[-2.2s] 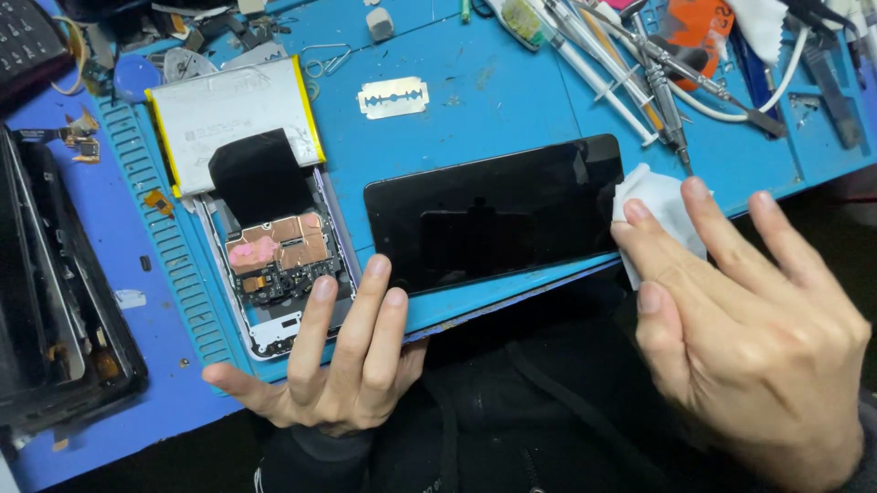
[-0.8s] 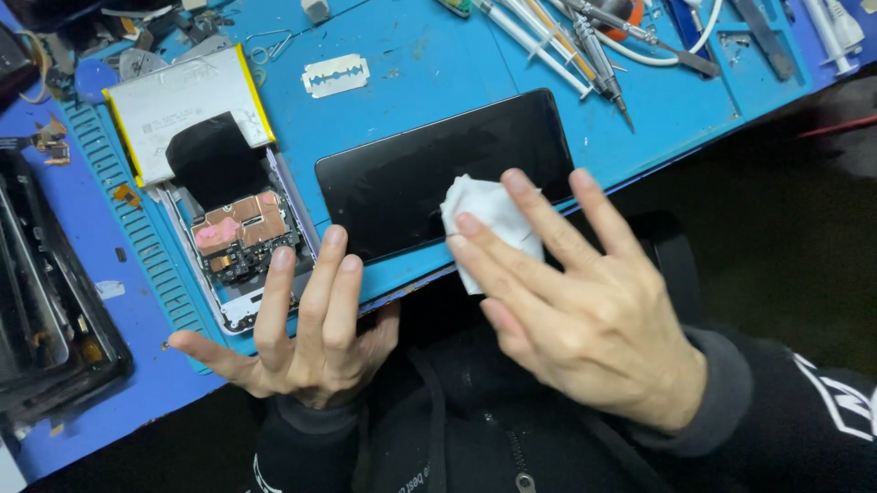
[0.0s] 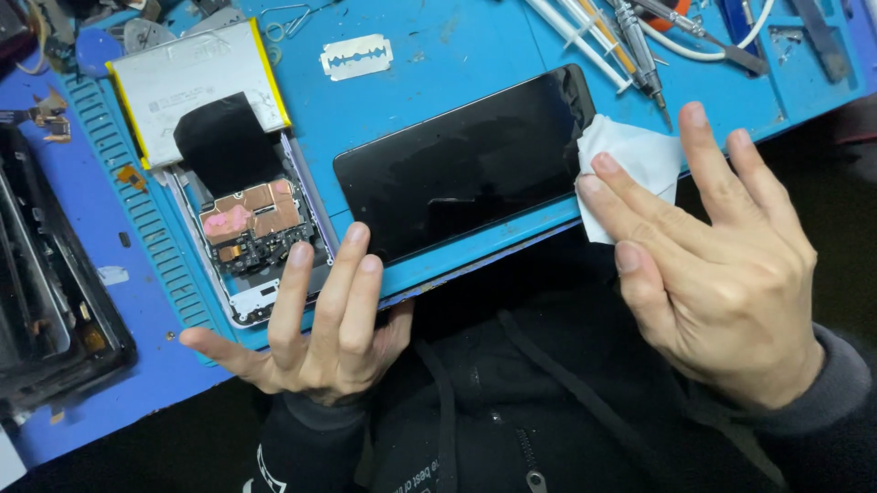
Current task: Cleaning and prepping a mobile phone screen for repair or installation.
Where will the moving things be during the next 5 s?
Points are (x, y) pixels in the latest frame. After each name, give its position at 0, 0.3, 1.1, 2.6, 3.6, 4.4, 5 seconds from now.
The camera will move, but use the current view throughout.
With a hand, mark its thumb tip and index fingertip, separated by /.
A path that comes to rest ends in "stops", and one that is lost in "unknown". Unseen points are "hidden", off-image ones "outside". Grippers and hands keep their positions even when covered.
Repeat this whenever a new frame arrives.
white cleaning wipe: (628, 170) (633, 128) (490, 143) (537, 201) (467, 226) (479, 225) (442, 240)
black phone screen panel: (466, 164) (463, 160) (453, 179) stops
left hand: (428, 282)/(369, 266) (420, 282)/(375, 257) (387, 280)/(368, 263) (379, 290)/(365, 270) (375, 286)/(360, 272) (364, 294)/(356, 274) (355, 286)/(347, 273)
right hand: (625, 235)/(590, 182) (632, 182)/(603, 129) (483, 225)/(458, 158) (562, 229)/(519, 219) (501, 250)/(460, 237) (509, 257)/(456, 239) (460, 261)/(419, 256)

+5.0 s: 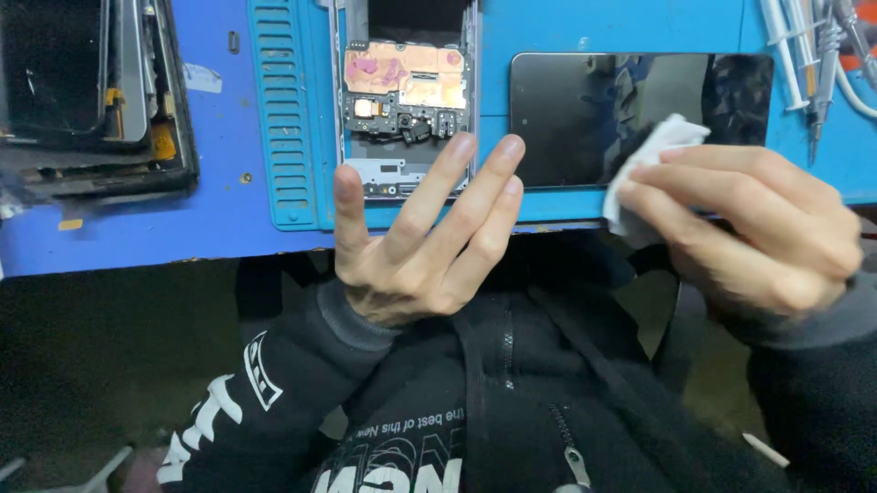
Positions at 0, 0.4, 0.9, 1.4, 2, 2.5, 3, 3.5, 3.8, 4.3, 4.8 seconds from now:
white cleaning wipe: (650, 173) (643, 168) (570, 166) (562, 142) (700, 122) (772, 103) (776, 90) (737, 173) (749, 175) (602, 170) (813, 186)
left hand: (505, 191)/(507, 174) (503, 202)/(509, 178) (497, 199)/(504, 178) (506, 204)/(509, 182) (513, 201)/(511, 184) (513, 211)/(512, 191) (523, 209)/(515, 190) (522, 216)/(515, 188) (526, 229)/(510, 186) (530, 227)/(515, 183) (528, 237)/(518, 203)
right hand: (649, 203)/(619, 180) (638, 202)/(614, 174) (597, 209)/(568, 178) (557, 228)/(554, 159) (673, 189)/(672, 127) (696, 178)/(712, 90) (705, 177)/(739, 79) (670, 247)/(692, 174) (680, 237)/(687, 170) (592, 240)/(606, 165) (742, 237)/(811, 159)

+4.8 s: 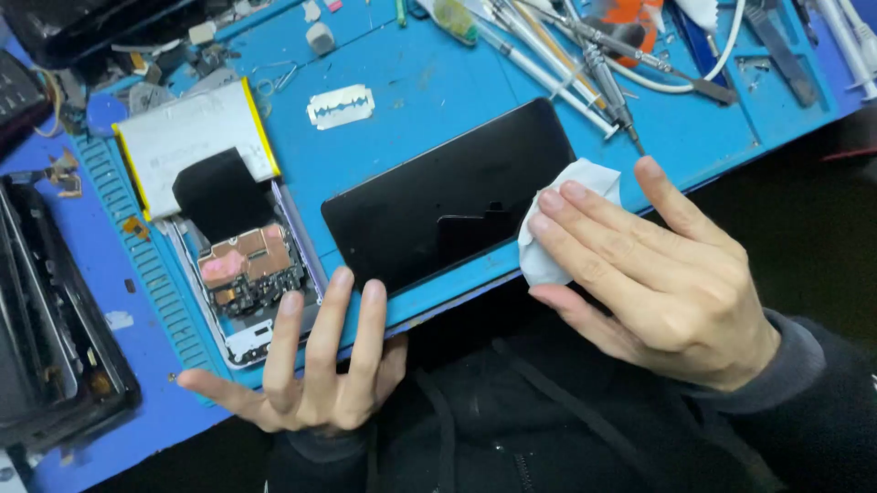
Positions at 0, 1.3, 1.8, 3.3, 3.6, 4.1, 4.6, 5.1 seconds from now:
white cleaning wipe: (565, 216) (495, 238) (567, 153) (559, 155) (559, 149) (509, 150) (377, 274) (494, 221)
left hand: (400, 325)/(378, 303) (403, 358)/(372, 335) (407, 346)/(384, 331) (400, 339)/(380, 336) (401, 339)/(377, 343) (401, 341)/(368, 351) (399, 374)/(362, 373) (390, 354)/(351, 383)
right hand: (539, 276)/(540, 201) (486, 311)/(490, 200) (557, 198)/(549, 136) (554, 171)/(538, 117) (548, 161)/(536, 114) (474, 252)/(491, 143) (385, 384)/(391, 237) (446, 376)/(488, 207)

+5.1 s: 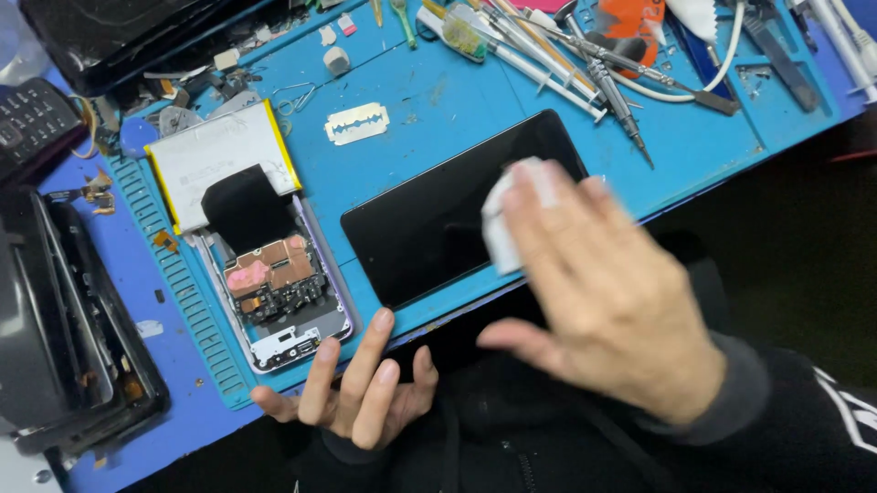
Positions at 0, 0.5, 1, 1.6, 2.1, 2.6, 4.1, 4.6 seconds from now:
white cleaning wipe: (515, 211) (576, 207) (488, 266) (624, 223) (622, 196) (617, 205) (622, 201) (534, 333)
left hand: (421, 342)/(387, 367) (424, 351)/(381, 373) (425, 349)/(381, 357) (435, 345)/(401, 315) (433, 345)/(409, 313) (437, 346)/(409, 313) (439, 346)/(410, 316) (442, 353)/(401, 322)
right hand: (474, 355)/(510, 198) (513, 333)/(563, 189) (478, 375)/(495, 242) (623, 225)/(612, 207) (626, 206)/(615, 190) (626, 208)/(611, 193) (622, 214)/(614, 198) (552, 356)/(526, 320)

